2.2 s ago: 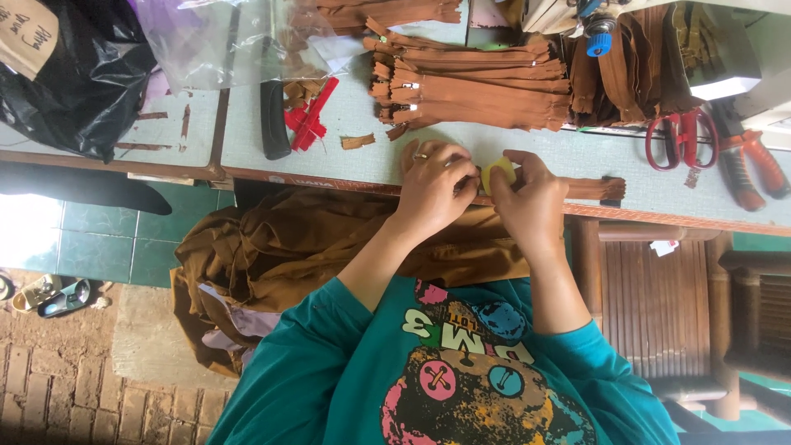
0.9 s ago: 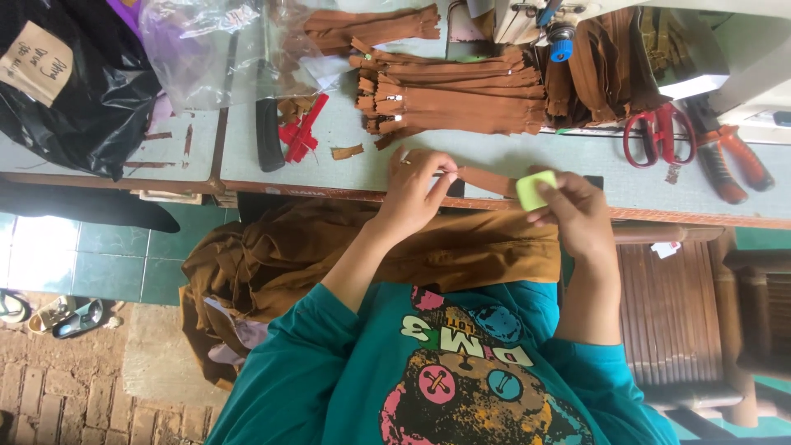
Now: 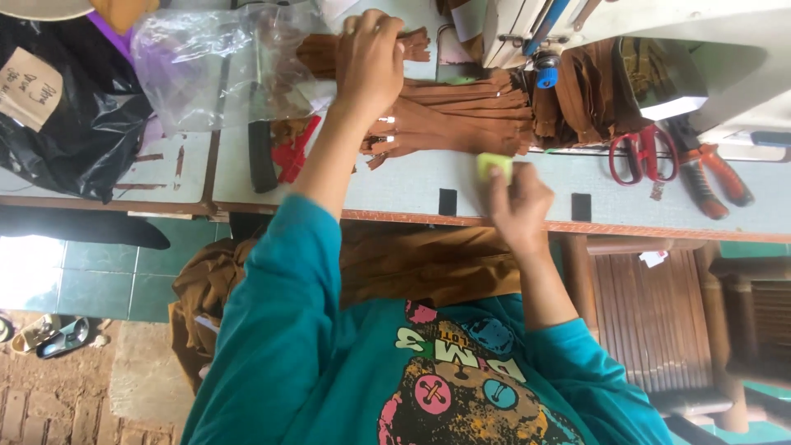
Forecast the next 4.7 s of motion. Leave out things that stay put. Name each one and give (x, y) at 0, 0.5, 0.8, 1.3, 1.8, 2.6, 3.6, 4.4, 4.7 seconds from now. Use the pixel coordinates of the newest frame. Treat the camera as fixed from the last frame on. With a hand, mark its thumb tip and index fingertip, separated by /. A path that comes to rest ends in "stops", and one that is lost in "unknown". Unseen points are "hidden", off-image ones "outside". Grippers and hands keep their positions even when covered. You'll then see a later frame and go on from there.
yellow tailor's chalk: (494, 168) (480, 164) (489, 164) (499, 180) (570, 213) (542, 226) (548, 229) (554, 230) (556, 233)
brown zipper: hidden hidden (376, 48) (478, 140) (508, 202) stops
left hand: (394, 43)/(400, 27) (389, 46)/(390, 49) (380, 28)/(391, 36) (471, 155)/(465, 152) (463, 197)/(456, 197) (446, 204)/(451, 201) stops
right hand: (498, 171)/(509, 188) (483, 167)/(499, 138) (495, 169)/(506, 184) (507, 174)/(497, 181) (579, 204)/(573, 207) (554, 222)/(547, 221) (568, 219)/(572, 202) (564, 224)/(557, 221) (565, 225)/(558, 224)

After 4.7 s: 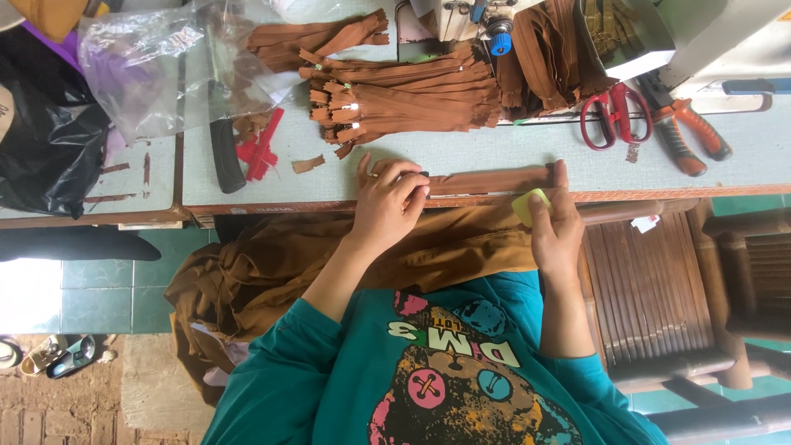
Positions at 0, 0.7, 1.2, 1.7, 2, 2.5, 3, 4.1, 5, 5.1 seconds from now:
yellow tailor's chalk: (531, 206) (460, 186) (444, 181) (452, 185) (444, 192) (453, 190) (482, 177) (469, 142) (450, 176) (452, 169)
brown zipper: (480, 182) (470, 184) (465, 182) (467, 183) (468, 184) (468, 183) (456, 186) (420, 104) stops
left hand: (425, 188)/(426, 186) (424, 188)/(423, 185) (422, 188)/(423, 184) (421, 188)/(423, 186) (423, 187)/(423, 185) (425, 187)/(424, 186) (423, 190)/(421, 185) (338, 36)/(340, 32) (432, 120)/(433, 136) (442, 142)/(448, 152)
right hand: (539, 197)/(533, 196) (464, 182)/(469, 171) (450, 175)/(453, 163) (455, 181)/(459, 171) (447, 188)/(452, 177) (455, 191)/(462, 175) (485, 175)/(483, 174) (471, 147)/(479, 139) (461, 176)/(451, 179) (463, 170)/(450, 168)

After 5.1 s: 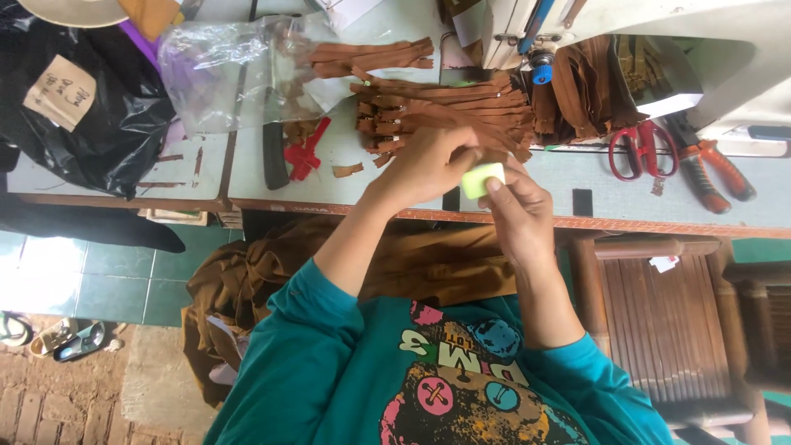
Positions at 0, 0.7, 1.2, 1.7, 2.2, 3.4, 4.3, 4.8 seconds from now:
yellow tailor's chalk: (482, 180) (501, 194) (568, 197) (572, 200) (602, 239) (585, 236) (590, 224) (590, 220)
brown zipper: hidden (477, 177) (495, 195) (493, 198) (500, 198) stops
left hand: (475, 154)/(480, 165) (490, 178)/(494, 178) (447, 191)/(445, 196) (530, 236)/(544, 214) (563, 238)/(573, 196) (576, 206)/(573, 208) (576, 204)/(576, 202) (459, 193)/(464, 191)
right hand: (492, 182)/(480, 180) (508, 192)/(498, 197) (572, 192)/(569, 195) (580, 199)/(582, 201) (621, 238)/(615, 231) (601, 235)/(580, 227) (607, 220)/(586, 217) (605, 214)/(585, 204)

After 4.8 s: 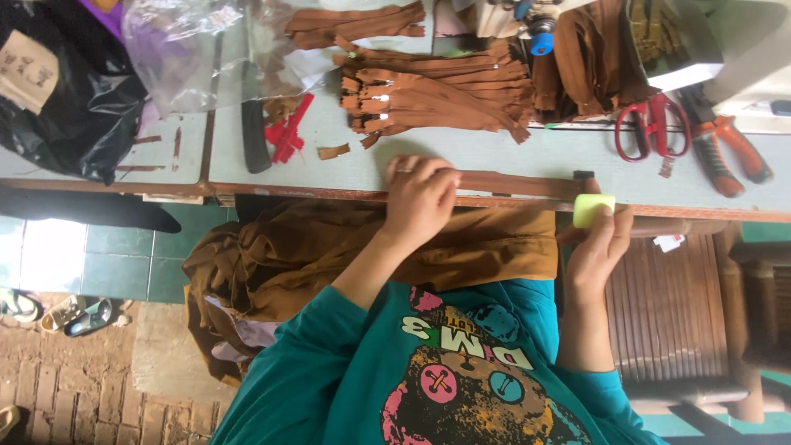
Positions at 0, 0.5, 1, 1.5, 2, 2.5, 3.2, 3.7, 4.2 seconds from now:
yellow tailor's chalk: (593, 210) (591, 211) (593, 203) (595, 183) (470, 175) (458, 179) (458, 190) (458, 191) (579, 174)
left hand: (454, 179)/(459, 177) (442, 184)/(445, 183) (439, 185)/(442, 187) (441, 183)/(442, 185) (440, 185)/(442, 183) (438, 181)/(440, 179) stops
right hand: (609, 204)/(589, 193) (603, 209)/(589, 190) (606, 204)/(600, 220) (607, 186)/(601, 202) (472, 178)/(472, 175) (464, 179)/(468, 161) (466, 190)/(469, 173) (466, 193)/(468, 175) (587, 178)/(607, 156)

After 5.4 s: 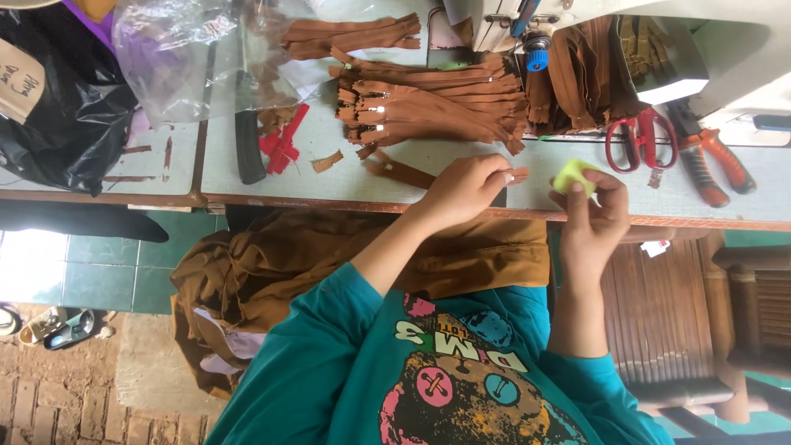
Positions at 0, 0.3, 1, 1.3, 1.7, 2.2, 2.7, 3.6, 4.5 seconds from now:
yellow tailor's chalk: (575, 177) (546, 168) (537, 182) (533, 180) (529, 174) (529, 179) (532, 191) (578, 171) (584, 180)
brown zipper: (440, 109) (440, 109) (440, 109) (440, 109) (440, 109) (440, 109) (440, 109) (440, 109) (450, 148)
brown zipper: (439, 182) (438, 182) (442, 178) (439, 180) (441, 179) (441, 180) (443, 180) (446, 171) (450, 163)
right hand: (579, 183)/(586, 174) (526, 180)/(549, 167) (546, 186)/(550, 164) (542, 183)/(544, 163) (537, 177)/(537, 156) (538, 183)/(540, 163) (542, 193)/(546, 175) (582, 172)/(613, 154) (590, 186)/(588, 186)

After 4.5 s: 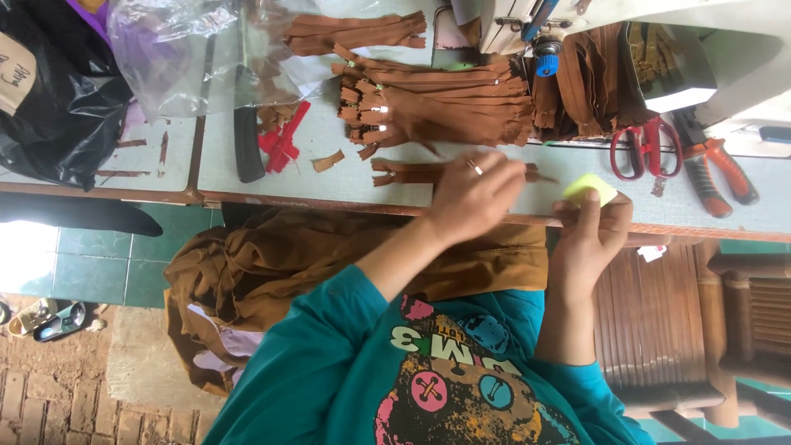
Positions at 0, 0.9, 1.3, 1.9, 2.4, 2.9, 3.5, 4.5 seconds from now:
yellow tailor's chalk: (590, 190) (574, 199) (568, 196) (564, 207) (563, 192) (544, 172) (568, 186) (591, 198)
brown zipper: (455, 153) (470, 189) (472, 190) (470, 189) (477, 191) (467, 166) (487, 172) (478, 164)
brown zipper: (445, 173) (445, 173) (445, 173) (445, 173) (445, 173) (450, 156) stops
left hand: (514, 179)/(523, 180) (544, 199)/(545, 200) (549, 203)/(546, 202) (547, 197)/(548, 198) (508, 195)/(517, 175) (411, 169)/(422, 164) (504, 136)/(506, 137) (524, 190)/(532, 192)
right hand: (595, 196)/(593, 197) (581, 202)/(596, 186) (573, 199)/(584, 181) (570, 210)/(586, 196) (569, 196)/(581, 185) (554, 173)/(560, 168) (572, 189)/(582, 183) (601, 203)/(608, 195)

